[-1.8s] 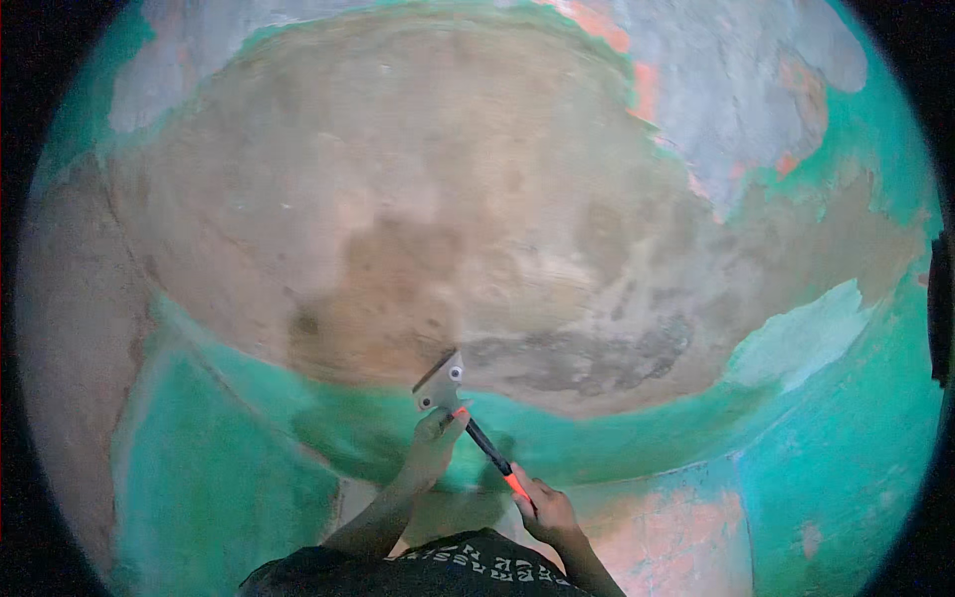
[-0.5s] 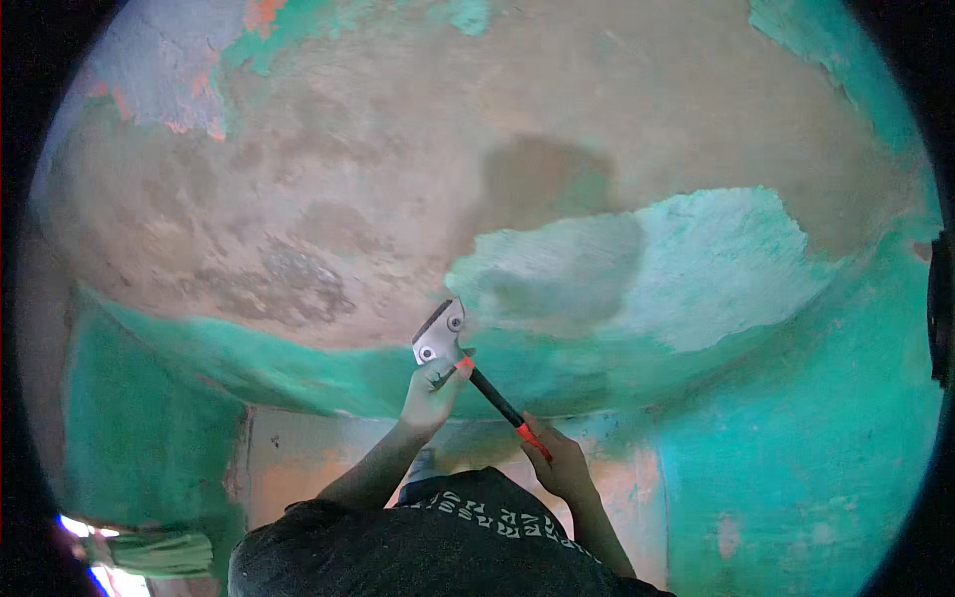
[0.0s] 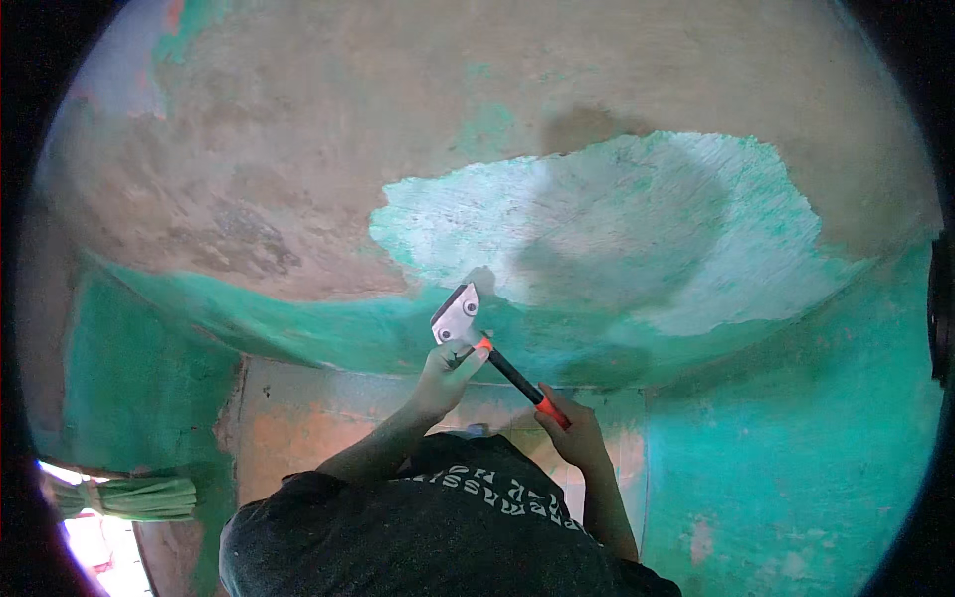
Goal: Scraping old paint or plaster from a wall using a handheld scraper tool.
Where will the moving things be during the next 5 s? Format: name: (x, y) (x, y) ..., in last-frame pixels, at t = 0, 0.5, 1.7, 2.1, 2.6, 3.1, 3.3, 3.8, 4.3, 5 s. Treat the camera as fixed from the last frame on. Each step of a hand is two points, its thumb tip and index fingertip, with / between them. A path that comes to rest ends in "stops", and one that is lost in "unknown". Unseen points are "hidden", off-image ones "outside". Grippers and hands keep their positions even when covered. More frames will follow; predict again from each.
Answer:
paint scraper with black and orange handle: (500, 363) (570, 351) (649, 350) (644, 348) (647, 348) (639, 348) (643, 351) (681, 323) stops
left hand: (482, 352)/(484, 358) (562, 336)/(563, 345) (646, 337)/(639, 332) (642, 335)/(635, 332) (647, 335)/(637, 331) (637, 336)/(627, 331) (641, 337)/(632, 332) (687, 309)/(678, 306) stops
right hand: (536, 417)/(544, 385) (604, 406)/(596, 387) (674, 380)/(667, 367) (670, 381)/(664, 366) (671, 382)/(666, 366) (667, 383)/(661, 367) (666, 384)/(662, 370) (696, 367)/(685, 352) stops

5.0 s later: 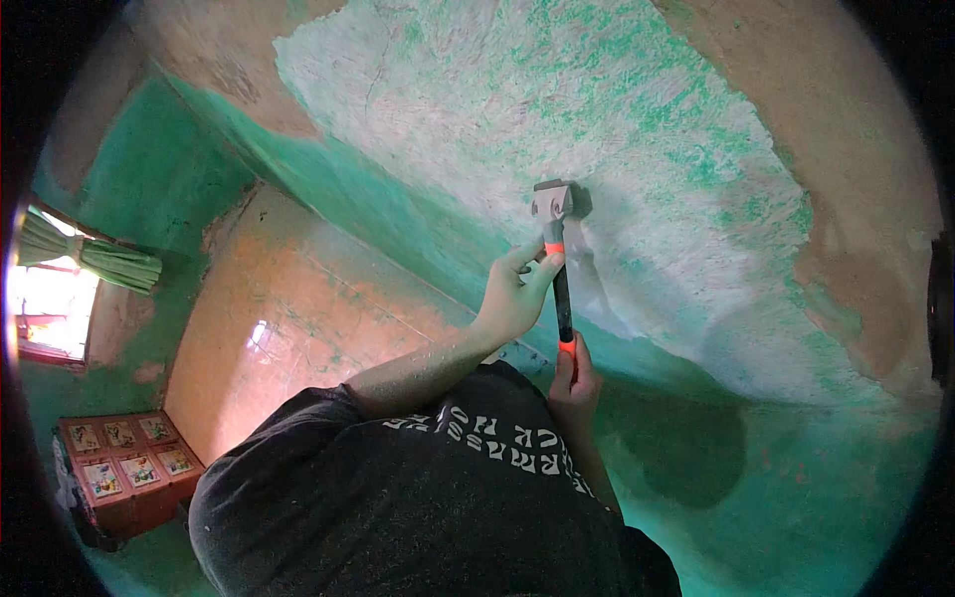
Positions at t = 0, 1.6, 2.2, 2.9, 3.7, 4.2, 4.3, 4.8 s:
paint scraper with black and orange handle: (560, 278) (563, 281) (553, 292) (548, 255) (568, 278) (575, 257) (582, 232) (607, 233)
left hand: (554, 261)/(557, 256) (550, 262)/(548, 256) (551, 270)/(551, 267) (546, 240)/(545, 236) (567, 257)/(567, 252) (573, 234)/(570, 225) (582, 203)/(578, 196) (614, 206)/(611, 196)
right hand: (560, 354)/(570, 331) (561, 354)/(572, 331) (561, 361)/(566, 340) (563, 347)/(568, 325) (569, 369)/(574, 337) (573, 366)/(581, 322) (574, 352)/(583, 304) (578, 349)/(592, 304)

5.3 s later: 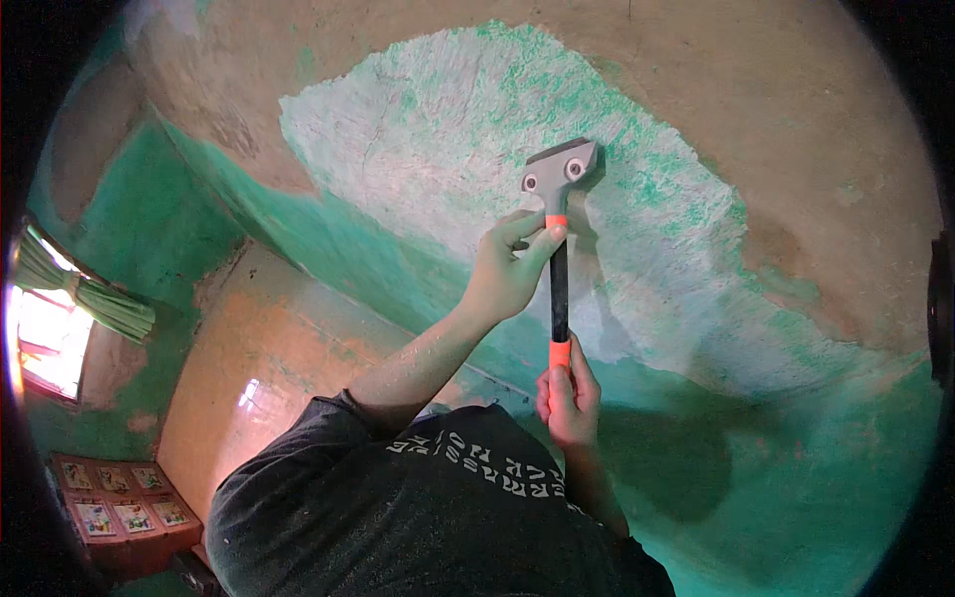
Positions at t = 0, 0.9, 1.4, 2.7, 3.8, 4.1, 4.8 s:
paint scraper with black and orange handle: (558, 260) (540, 271) (545, 276) (536, 244) (559, 366) (597, 395) (599, 400)
left hand: (560, 232)/(564, 228) (541, 242)/(544, 242) (549, 243)/(555, 238) (545, 207)/(541, 214) (556, 343)/(552, 351) (599, 375)/(593, 380) (599, 386)/(589, 377)
right hand: (555, 365)/(565, 328) (529, 379)/(540, 341) (514, 373)/(531, 342) (495, 343)/(499, 313) (575, 425)/(586, 403) (600, 445)/(606, 429) (607, 444)/(613, 428)

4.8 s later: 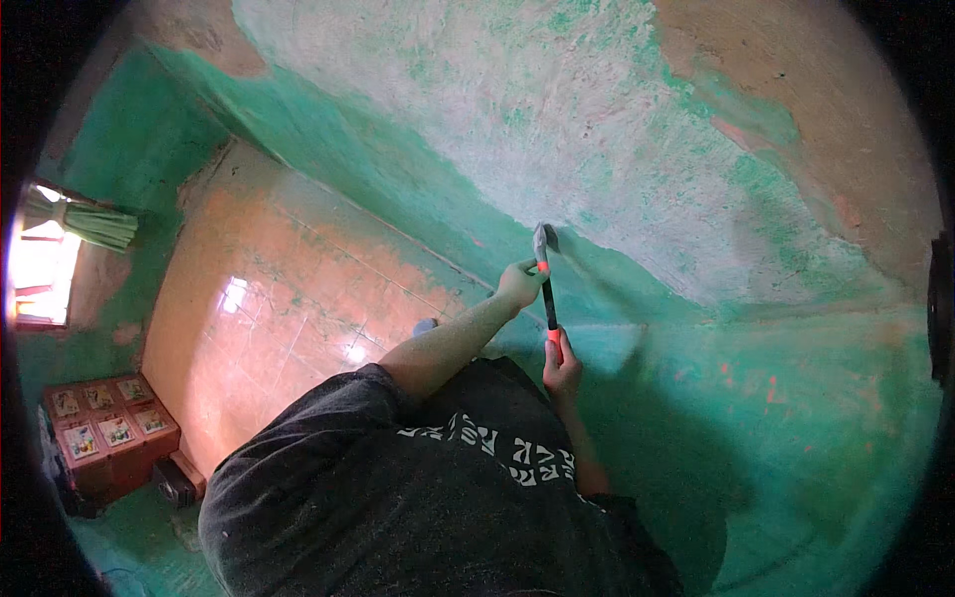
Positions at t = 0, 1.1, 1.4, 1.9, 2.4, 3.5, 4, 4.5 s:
paint scraper with black and orange handle: (548, 290) (534, 283) (536, 285) (538, 287) (537, 284) (520, 272) (528, 279) (480, 271)
left hand: (549, 272)/(541, 263) (537, 280)/(524, 252) (539, 283)/(527, 256) (538, 283)/(527, 256) (537, 280)/(525, 253) (523, 268)/(504, 242) (529, 274)/(510, 248) (471, 253)/(471, 248)
right hand: (550, 341)/(560, 325) (539, 334)/(552, 315) (539, 335)/(551, 317) (538, 338)/(551, 321) (540, 336)/(551, 317) (527, 324)/(538, 306) (532, 330)/(544, 310) (503, 324)/(510, 305)

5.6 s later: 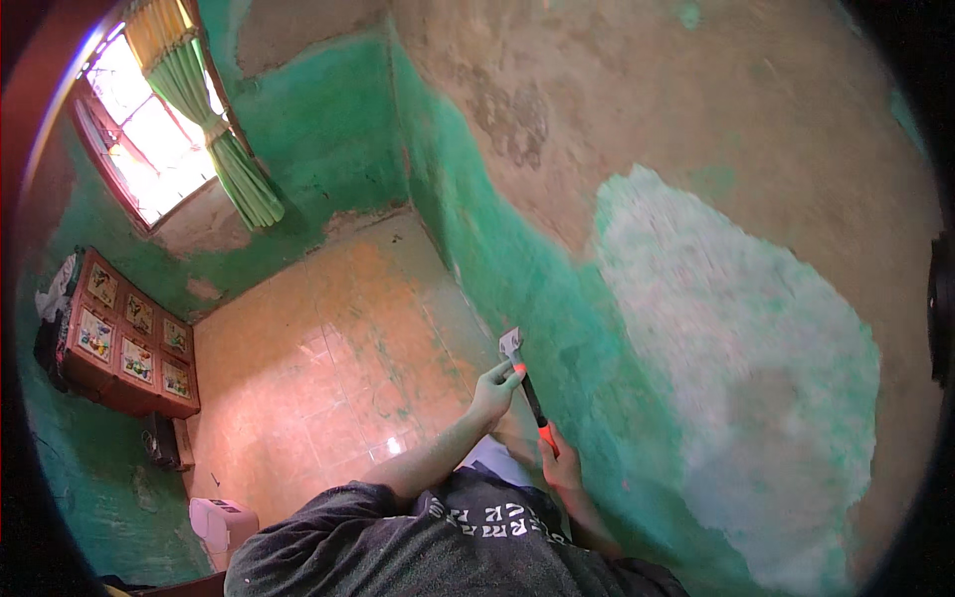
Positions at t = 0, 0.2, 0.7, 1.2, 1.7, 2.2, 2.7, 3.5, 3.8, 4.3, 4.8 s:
paint scraper with black and orange handle: (528, 390) (504, 354) (433, 259) (386, 207) (390, 162) (396, 88) (404, 10) outside outside outside outside
left hand: (522, 369)/(520, 356) (497, 332)/(490, 325) (421, 245)/(421, 247) (376, 196)/(379, 197) (383, 144)/(387, 145) (391, 82)/(394, 80) (394, 9)/outside outside outside stops
right hand: (541, 441)/(551, 420) (520, 403)/(526, 382) (464, 294)/(466, 278) (399, 234)/(410, 228) (402, 188)/(403, 189) (396, 110)/(406, 104) (397, 45)/(408, 30) outside outside outside outside

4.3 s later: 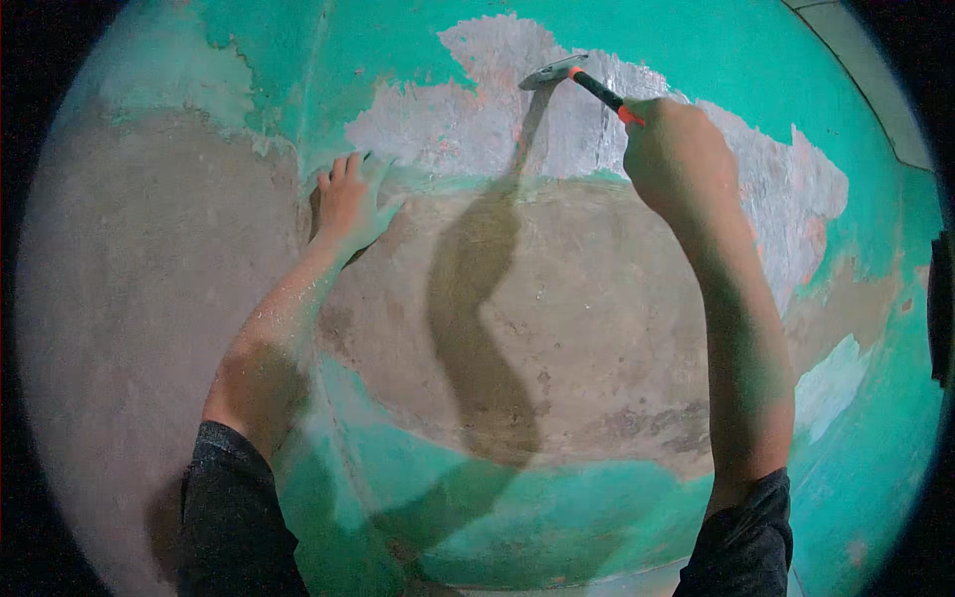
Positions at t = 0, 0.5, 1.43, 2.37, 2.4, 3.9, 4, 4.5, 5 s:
paint scraper with black and orange handle: (592, 85) (583, 67) (570, 74) (599, 72) (602, 72) (587, 86) (585, 80) (579, 73) (564, 70)
right hand: (646, 133)/(646, 133) (649, 100)/(636, 90) (630, 109)/(633, 106) (653, 111)/(652, 108) (656, 112)/(655, 111) (642, 147)/(638, 123) (641, 143)/(637, 122) (637, 119)/(631, 99) (624, 115)/(616, 94)

